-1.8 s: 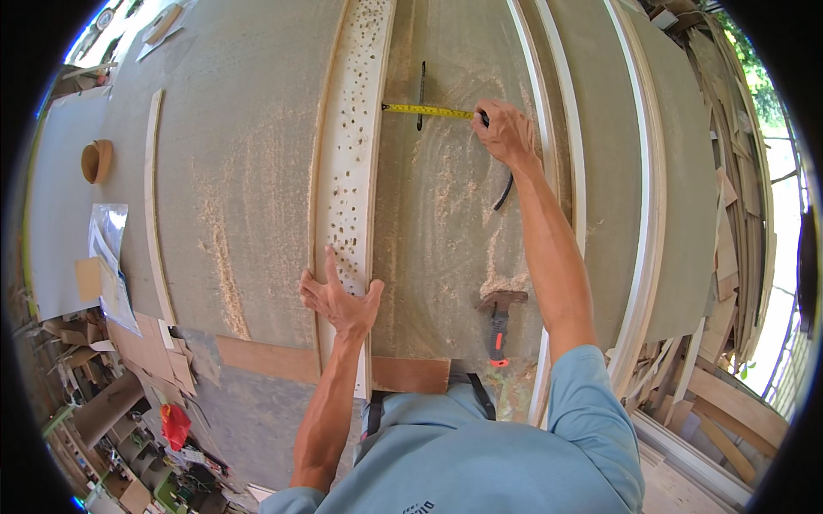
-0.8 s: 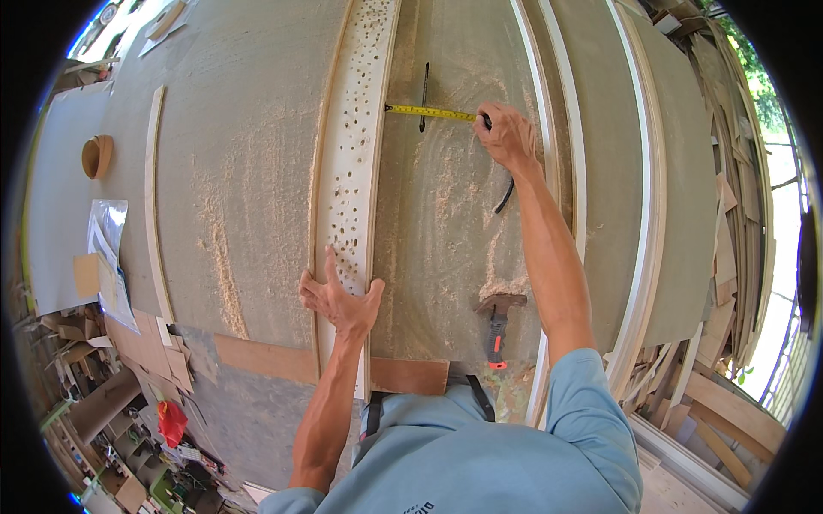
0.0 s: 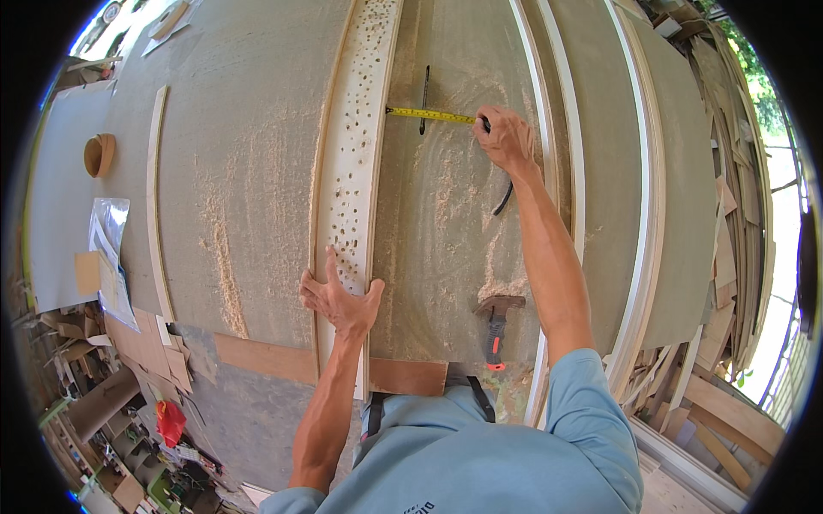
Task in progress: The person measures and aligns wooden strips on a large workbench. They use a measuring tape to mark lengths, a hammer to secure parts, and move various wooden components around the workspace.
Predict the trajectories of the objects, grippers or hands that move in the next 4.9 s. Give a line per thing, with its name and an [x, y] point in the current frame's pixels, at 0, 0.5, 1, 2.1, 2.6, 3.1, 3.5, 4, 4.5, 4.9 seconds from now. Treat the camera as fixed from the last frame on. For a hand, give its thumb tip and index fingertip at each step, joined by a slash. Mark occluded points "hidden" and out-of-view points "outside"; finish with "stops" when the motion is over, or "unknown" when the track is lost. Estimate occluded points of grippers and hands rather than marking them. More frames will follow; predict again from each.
yellow and black tape measure: [486, 125] [485, 124] [485, 124] [483, 122] [322, 218] [256, 308] stops
claw hammer with red and black handle: [496, 328] [496, 328] [496, 328] [496, 328] [496, 328] [496, 328] [501, 316] [389, 179] [395, 81] [385, 97]
left hand: [372, 286]/[329, 249] [373, 285]/[330, 249] [372, 284]/[329, 247] [371, 281]/[329, 243] [372, 275]/[330, 241] [381, 265]/[335, 235] [387, 270]/[339, 234] [387, 273]/[339, 237] stops
right hand: [480, 122]/[484, 120] [480, 121]/[485, 120] [479, 121]/[483, 120] [479, 120]/[484, 119] [319, 222]/[314, 195] [292, 301]/[285, 276] [491, 328]/[516, 326] [391, 192]/[413, 199] [393, 107]/[415, 113] [393, 118]/[412, 122]

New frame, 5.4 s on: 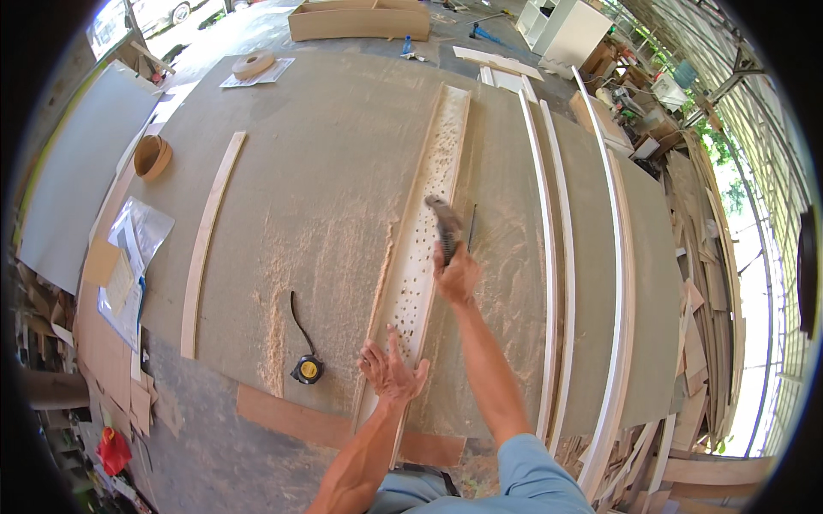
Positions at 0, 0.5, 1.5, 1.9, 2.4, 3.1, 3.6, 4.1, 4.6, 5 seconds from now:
claw hammer with red and black handle: [446, 229] [445, 229] [446, 156] [449, 299] [425, 389] [397, 397] [336, 343] [337, 354] stops
bundle of long wooden strips: [622, 252] [622, 252] [622, 252] [622, 252] [622, 252] [622, 252] [622, 252] [622, 252] [620, 303] [599, 301]
left hand: [420, 366]/[386, 330] [429, 338]/[409, 299] [435, 341]/[418, 298] [433, 329]/[416, 292] [379, 404]/[358, 374] [385, 419]/[358, 388] [366, 412]/[349, 383] [366, 411]/[348, 380] [389, 450]/[379, 437] [565, 470]/[547, 445]
right hand: [430, 244]/[445, 253] [444, 230]/[436, 251] [448, 157]/[453, 177] [453, 312]/[444, 327] [420, 399]/[431, 407] [391, 402]/[407, 401] [337, 362]/[349, 346] [559, 450]/[594, 449] [566, 464]/[599, 444] [572, 418]/[576, 404]

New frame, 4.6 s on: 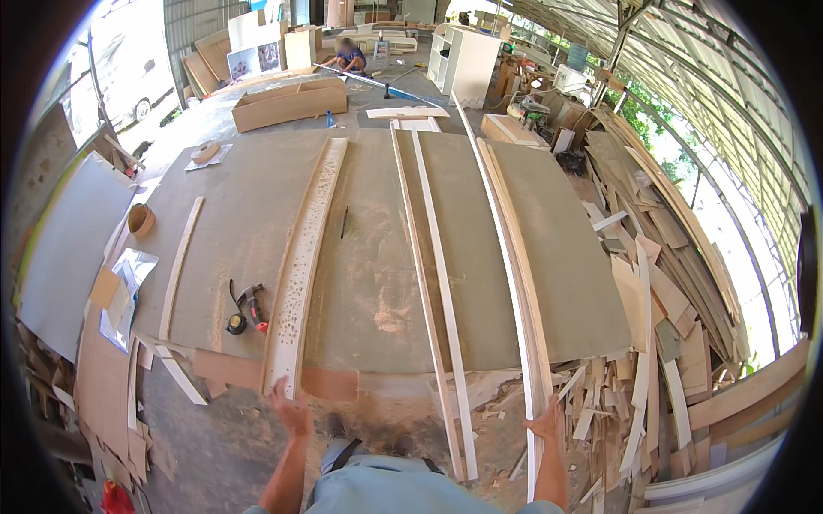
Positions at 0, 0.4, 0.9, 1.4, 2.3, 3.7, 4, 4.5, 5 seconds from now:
bundle of long wooden strips: [514, 251] [489, 254] [420, 272] [393, 298] [219, 275] [201, 253] [193, 268] stops
thin white-faced wooden strip: [417, 257] [417, 257] [417, 257] [417, 257] [417, 257] [424, 269] [422, 270] [474, 262] [516, 302]
thin white-faced wooden strip: [438, 257] [438, 257] [438, 257] [438, 257] [438, 257] [446, 275] [436, 274] [510, 254] [545, 314]
left hand: [300, 394]/[287, 377] [480, 400]/[464, 387] [371, 431]/[363, 390] [309, 511]/[295, 466] [212, 481]/[199, 472] [181, 388]/[167, 387] [365, 421]/[364, 414] [431, 418]/[426, 411] [387, 416]/[383, 406]
right hand: [523, 422]/[555, 393] [483, 354]/[489, 344] [372, 368]/[373, 360] [400, 328]/[365, 336] [209, 324]/[217, 324] [449, 416]/[477, 405] [429, 395]/[446, 390] [438, 366]/[453, 369] [424, 372]/[435, 382]

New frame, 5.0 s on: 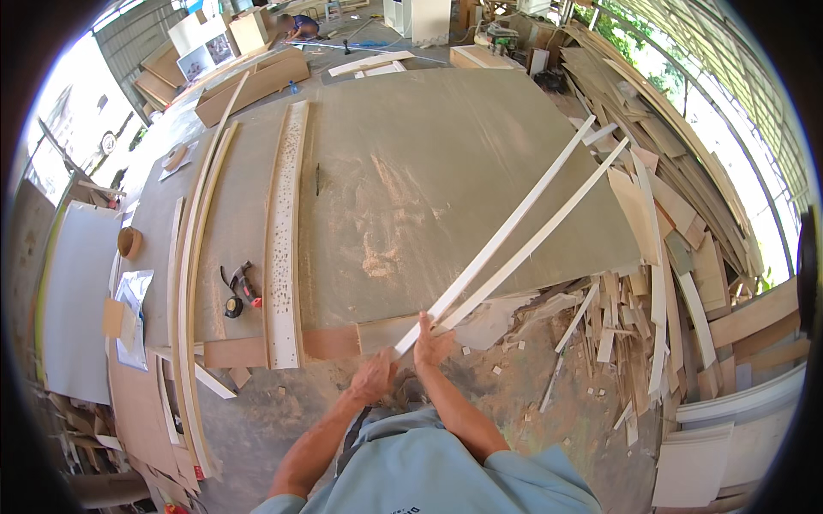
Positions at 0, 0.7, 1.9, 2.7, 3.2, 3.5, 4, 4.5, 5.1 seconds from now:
thin white-faced wooden strip: [512, 222] [476, 210] [459, 191] [471, 182] [498, 235] [484, 224] [493, 221] stops
thin white-faced wooden strip: [545, 231] [502, 236] [470, 213] [476, 198] [500, 242] [486, 232] [486, 232] [490, 222] [492, 224]
left hand: [397, 364]/[391, 354] [353, 306]/[349, 293] [342, 266]/[346, 243] [351, 231]/[355, 213] [355, 292]/[340, 284] [358, 291]/[346, 286] [346, 291]/[346, 281] [332, 282]/[341, 269] [331, 287]/[338, 278]
right hand: [426, 312]/[442, 320] [404, 289]/[401, 305] [431, 229]/[433, 203] [443, 196]/[447, 180] [483, 232]/[489, 219] [440, 259]/[432, 239] [434, 264]/[420, 250] stops

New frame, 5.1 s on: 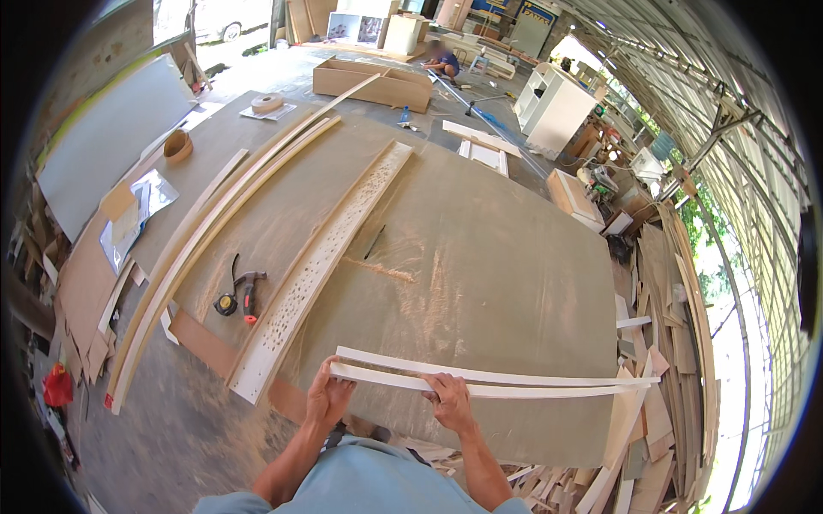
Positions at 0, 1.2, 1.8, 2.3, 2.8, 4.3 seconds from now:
thin white-faced wooden strip: [496, 392] [504, 398] [498, 397] [480, 405] [481, 397] [485, 393]
left hand: [324, 364]/[336, 360] [318, 377]/[317, 381] [325, 384]/[318, 379] [318, 383]/[318, 386] [320, 374]/[325, 372] [341, 363]/[343, 356]
right hand: [426, 395]/[424, 378] [417, 406]/[417, 391] [408, 402]/[408, 387] [406, 407]/[405, 391] [422, 400]/[423, 384] [441, 398]/[442, 381]

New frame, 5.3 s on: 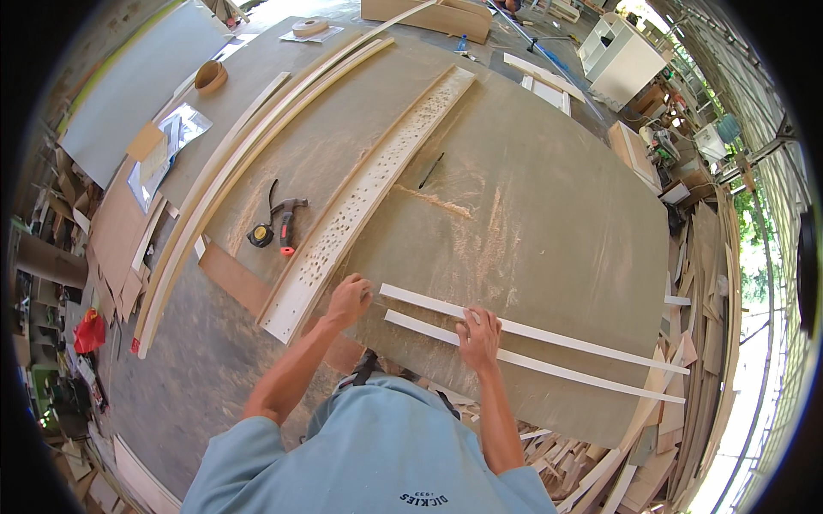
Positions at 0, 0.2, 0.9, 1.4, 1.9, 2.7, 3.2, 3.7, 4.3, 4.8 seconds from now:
left hand: [368, 293]/[369, 289] [375, 291]/[379, 284] [397, 301]/[396, 302] [399, 268]/[405, 268] [400, 257]/[405, 269] [396, 295]/[392, 292] [390, 314]/[388, 322] [391, 321]/[392, 304] [399, 302]/[396, 282] [393, 278]/[388, 269]
right hand: [457, 328]/[462, 313] [446, 313]/[448, 299] [472, 305]/[476, 287] [477, 313]/[482, 294] [483, 317]/[490, 299] [470, 321]/[474, 304] [464, 298]/[467, 282] [461, 323]/[466, 307] [464, 316]/[462, 301] [459, 322]/[470, 297]

